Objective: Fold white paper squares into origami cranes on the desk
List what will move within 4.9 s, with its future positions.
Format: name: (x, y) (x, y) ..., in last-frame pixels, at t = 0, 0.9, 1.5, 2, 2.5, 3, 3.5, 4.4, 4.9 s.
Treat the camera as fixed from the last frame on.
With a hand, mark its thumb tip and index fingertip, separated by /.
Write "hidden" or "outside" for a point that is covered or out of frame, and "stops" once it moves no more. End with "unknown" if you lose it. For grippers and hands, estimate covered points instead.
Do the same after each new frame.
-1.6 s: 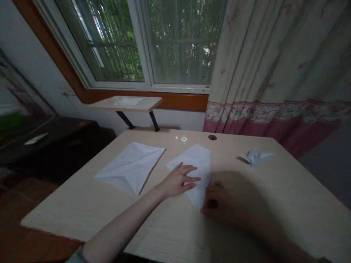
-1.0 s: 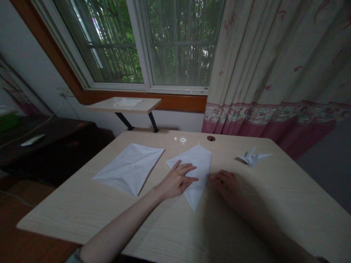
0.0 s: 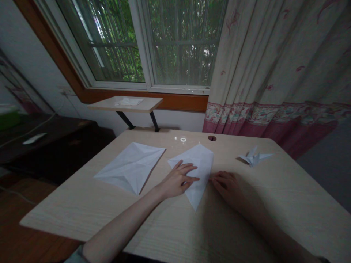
left hand: (190, 182)/(200, 181) (190, 181)/(198, 180) (190, 183)/(197, 185) (197, 190)/(198, 183) (198, 192)/(201, 190) (193, 172)/(187, 178) (190, 171)/(192, 159) (195, 186)/(208, 182) (194, 184)/(204, 179)
right hand: (215, 180)/(210, 183) (219, 179)/(211, 172) (213, 182)/(208, 178) (216, 178)/(213, 181) (217, 176)/(215, 180) (216, 176)/(214, 178) (215, 176)/(213, 174) (216, 179)/(210, 171) (215, 180)/(209, 174)

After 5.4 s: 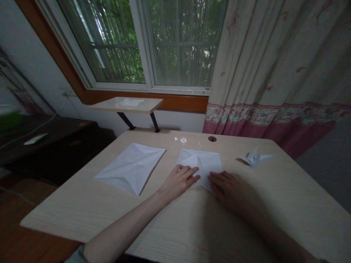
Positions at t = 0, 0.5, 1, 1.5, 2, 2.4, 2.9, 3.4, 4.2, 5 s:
white origami paper square: (201, 168) (204, 168) (207, 169) stops
left hand: (193, 181)/(200, 177) (190, 180)/(199, 173) (191, 178)/(194, 175) (189, 181)/(198, 180) (190, 177)/(194, 177) (192, 176)/(192, 175) (191, 177)/(191, 175) (192, 179)/(191, 175) (196, 188)/(188, 185) (200, 201)/(187, 198)
right hand: (214, 184)/(207, 180) (213, 186)/(206, 180) (211, 189)/(203, 182) (211, 186)/(203, 180) (210, 188)/(203, 181) stops

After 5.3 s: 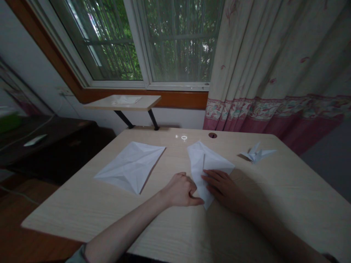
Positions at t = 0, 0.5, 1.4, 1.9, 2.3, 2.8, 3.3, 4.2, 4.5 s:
white origami paper square: (208, 168) (208, 168) (207, 168) (207, 168) (204, 168) (202, 168) (201, 165) stops
left hand: (202, 204)/(187, 197) (204, 210)/(189, 200) (196, 183)/(200, 181) (194, 182)/(202, 180) (200, 184)/(200, 184) (199, 185)/(201, 185) (198, 180)/(199, 173) (197, 179)/(199, 175) (202, 189)/(197, 180)
right hand: (210, 186)/(202, 178) (210, 186)/(201, 179) (211, 185)/(202, 178) (213, 181)/(205, 175) (212, 183)/(204, 173) (212, 182)/(205, 172) (215, 180)/(207, 171) (213, 181)/(207, 177) (214, 180)/(209, 178)

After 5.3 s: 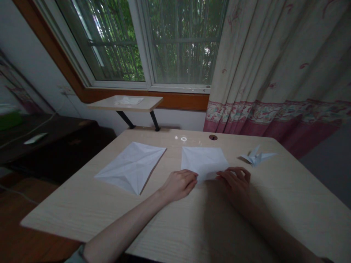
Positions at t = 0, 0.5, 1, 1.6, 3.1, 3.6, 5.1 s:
white origami paper square: (205, 164) (206, 165) (206, 165) (206, 165) (200, 171) stops
left hand: (196, 182)/(197, 182) (193, 178)/(195, 179) (191, 175)/(193, 176) (193, 178)/(193, 179) (200, 191)/(205, 181) stops
right hand: (220, 176)/(218, 175) (222, 174)/(222, 169) (223, 170)/(225, 165) (222, 174)/(219, 170) (216, 180)/(208, 170) (219, 177)/(210, 171) (215, 180)/(216, 184)

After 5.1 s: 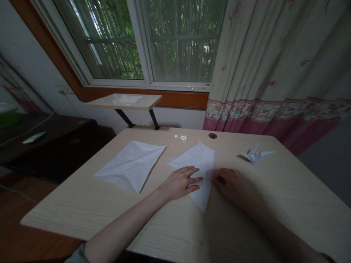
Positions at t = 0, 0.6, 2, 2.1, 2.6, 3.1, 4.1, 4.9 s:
right hand: (215, 178)/(216, 182) (215, 183)/(217, 188) (210, 203)/(213, 204) (210, 205)/(212, 206) (209, 213)/(212, 211) (211, 189)/(210, 194) (218, 177)/(213, 180) (219, 177)/(212, 177)

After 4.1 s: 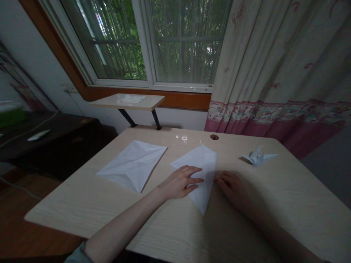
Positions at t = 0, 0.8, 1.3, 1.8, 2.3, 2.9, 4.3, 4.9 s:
white origami paper square: (200, 171) (199, 172) (202, 170) (202, 168) (202, 165) (203, 163) (200, 164) (200, 165)
left hand: (198, 187)/(206, 182) (198, 187)/(206, 182) (199, 188)/(206, 181) (199, 185)/(204, 177) (201, 203)/(206, 182) (198, 180)/(198, 181) (193, 181)/(206, 179) (195, 179)/(203, 175)
right hand: (219, 179)/(214, 182) (220, 179)/(213, 179) (222, 178)/(215, 171) (217, 178)/(212, 176) (219, 176)/(214, 178) (220, 175)/(217, 181) (218, 178)/(211, 170) (219, 181)/(210, 176)

